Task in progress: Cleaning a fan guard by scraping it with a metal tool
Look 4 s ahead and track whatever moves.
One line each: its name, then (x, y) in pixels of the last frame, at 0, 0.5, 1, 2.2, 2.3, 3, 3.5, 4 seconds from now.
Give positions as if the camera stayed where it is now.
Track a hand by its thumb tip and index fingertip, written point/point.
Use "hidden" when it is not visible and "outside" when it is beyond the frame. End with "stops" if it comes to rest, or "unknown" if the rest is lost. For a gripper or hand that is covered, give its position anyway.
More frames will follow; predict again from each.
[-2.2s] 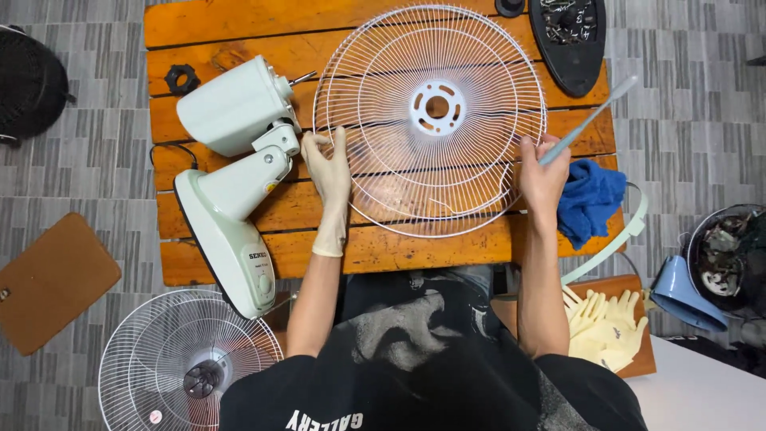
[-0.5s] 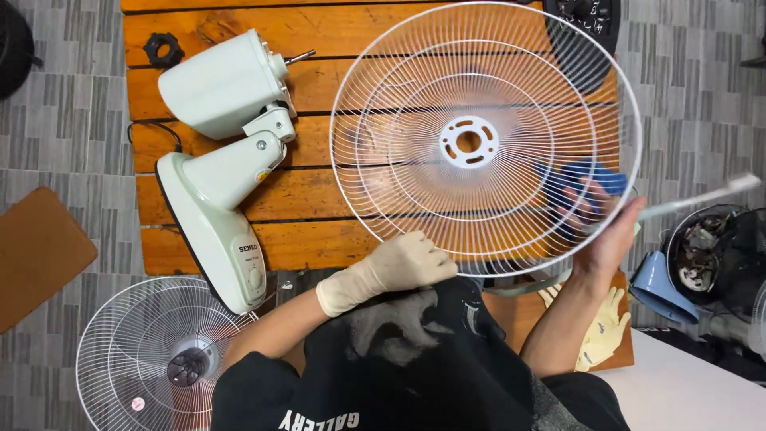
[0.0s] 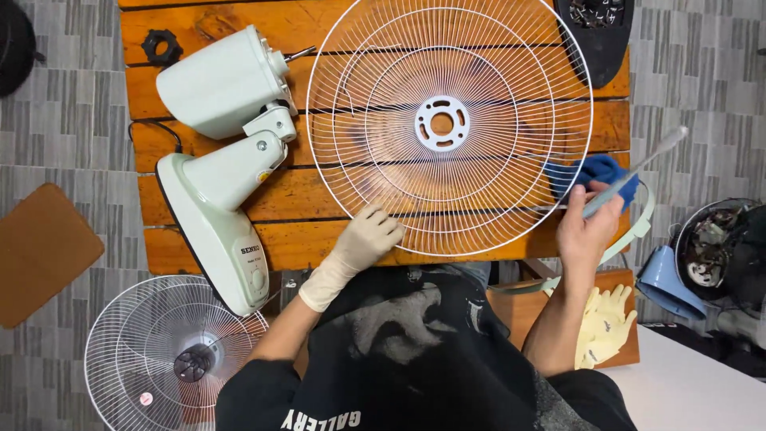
gray-blue toothbrush-like tool: (630, 175) (453, 166) (468, 139) (453, 124) (438, 148) (471, 110) (460, 116) (444, 123)
left hand: (405, 229)/(400, 230) (455, 237)/(448, 203) (431, 209)/(432, 170) stops
right hand: (579, 189)/(586, 186) (459, 175)/(463, 176) (461, 135)/(473, 151) (455, 135)/(465, 142) (442, 153)/(450, 160) (466, 133)/(481, 123) (457, 134)/(466, 131) (452, 133)/(464, 138)

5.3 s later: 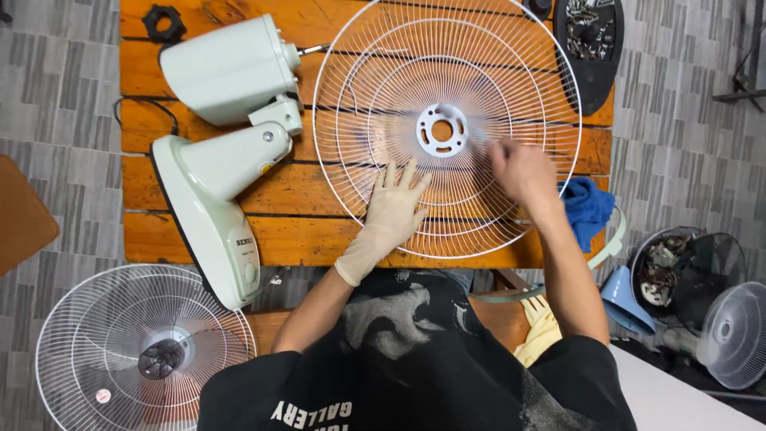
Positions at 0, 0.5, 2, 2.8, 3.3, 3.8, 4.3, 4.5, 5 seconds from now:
gray-blue toothbrush-like tool: (488, 141) (468, 132) (508, 155) (481, 188) (508, 145) (461, 135) (476, 190) (500, 184) (487, 137)
left hand: (425, 213)/(429, 177) (426, 212)/(428, 176) (427, 213)/(429, 178) (342, 163)/(299, 141) (348, 186)/(314, 139) stops
right hand: (488, 147)/(494, 156) (476, 148)/(480, 159) (516, 165)/(521, 181) (486, 199)/(495, 212) (512, 154)/(521, 164) (460, 148)/(466, 165) (479, 200)/(485, 210) (507, 195)/(506, 188) (487, 148)/(486, 137)

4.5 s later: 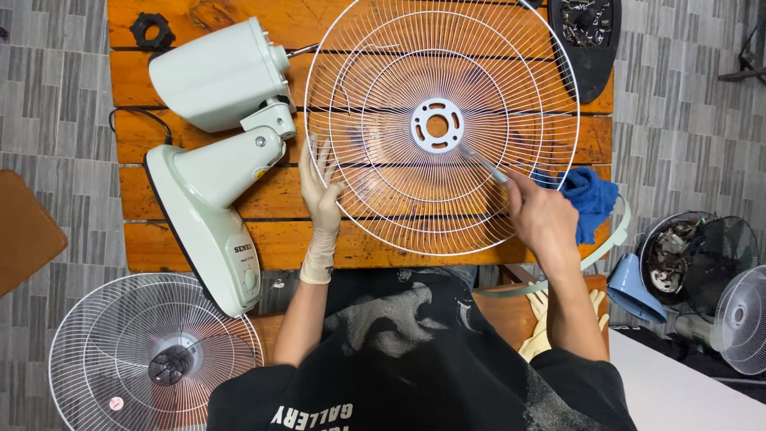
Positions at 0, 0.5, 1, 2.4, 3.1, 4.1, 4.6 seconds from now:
gray-blue toothbrush-like tool: (498, 175) (483, 128) (433, 137) (458, 114) (444, 178) (471, 122) (426, 127)
right hand: (505, 186)/(504, 178) (483, 139)/(481, 128) (436, 157)/(435, 140) (456, 137)/(460, 116) (450, 207)/(449, 184) (464, 150)/(475, 149) (425, 163)/(434, 148)

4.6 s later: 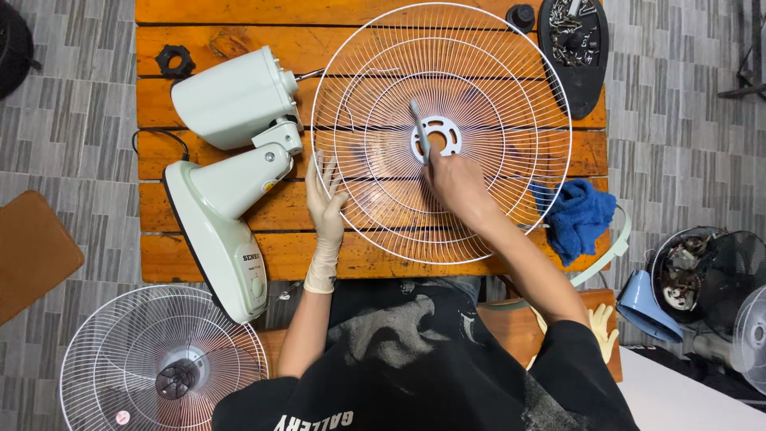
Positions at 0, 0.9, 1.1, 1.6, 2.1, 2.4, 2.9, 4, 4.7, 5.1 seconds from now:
gray-blue toothbrush-like tool: (425, 142) (501, 194) (497, 165) (451, 131) (420, 187) (472, 217) (495, 141) (415, 154) (467, 223) (513, 188)
right hand: (425, 176)/(434, 162) (508, 219)/(509, 215) (502, 190)/(503, 189) (462, 158)/(467, 155) (435, 212)/(434, 205) (485, 240)/(484, 234) (493, 166)/(500, 168) (424, 189)/(429, 170) (484, 243)/(484, 243) (512, 207)/(518, 209)

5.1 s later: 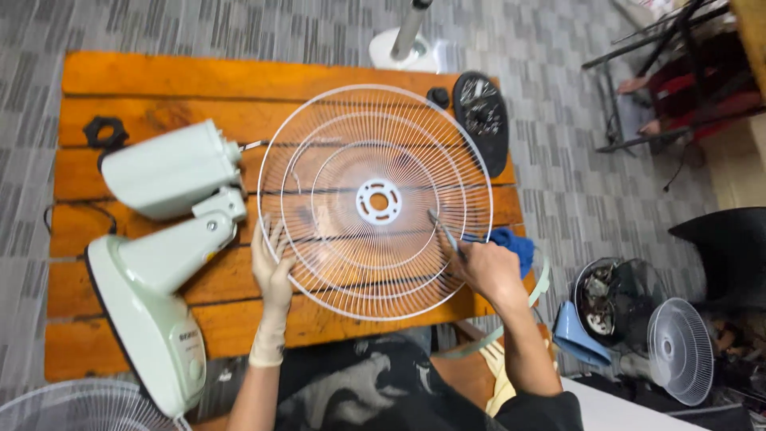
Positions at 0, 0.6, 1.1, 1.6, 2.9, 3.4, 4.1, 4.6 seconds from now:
gray-blue toothbrush-like tool: (450, 239) (383, 182) (380, 241) (450, 231) (443, 221) (394, 177) (353, 208) (378, 268)
right hand: (451, 257)/(457, 258) (387, 196)/(397, 204) (389, 256)/(391, 254) (457, 243)/(460, 250) (450, 239)/(453, 237) (406, 201)/(407, 201) (375, 231)/(370, 221) (410, 284)/(392, 277)

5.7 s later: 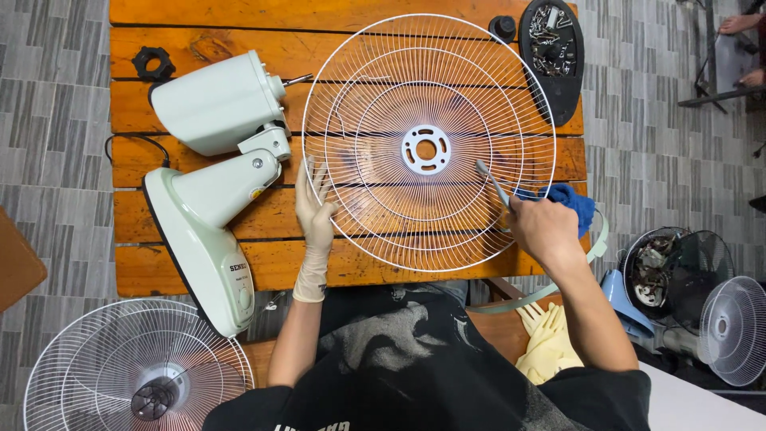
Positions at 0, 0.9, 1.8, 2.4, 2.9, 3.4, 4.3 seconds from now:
gray-blue toothbrush-like tool: (503, 195) (452, 123) (396, 181) (463, 230) (510, 207) (495, 163) (411, 122)
right hand: (508, 215)/(512, 216) (461, 148)/(460, 152) (414, 202)/(413, 198) (484, 245)/(479, 241) (519, 229)/(518, 222) (499, 183)/(500, 183) (410, 153)/(418, 151)

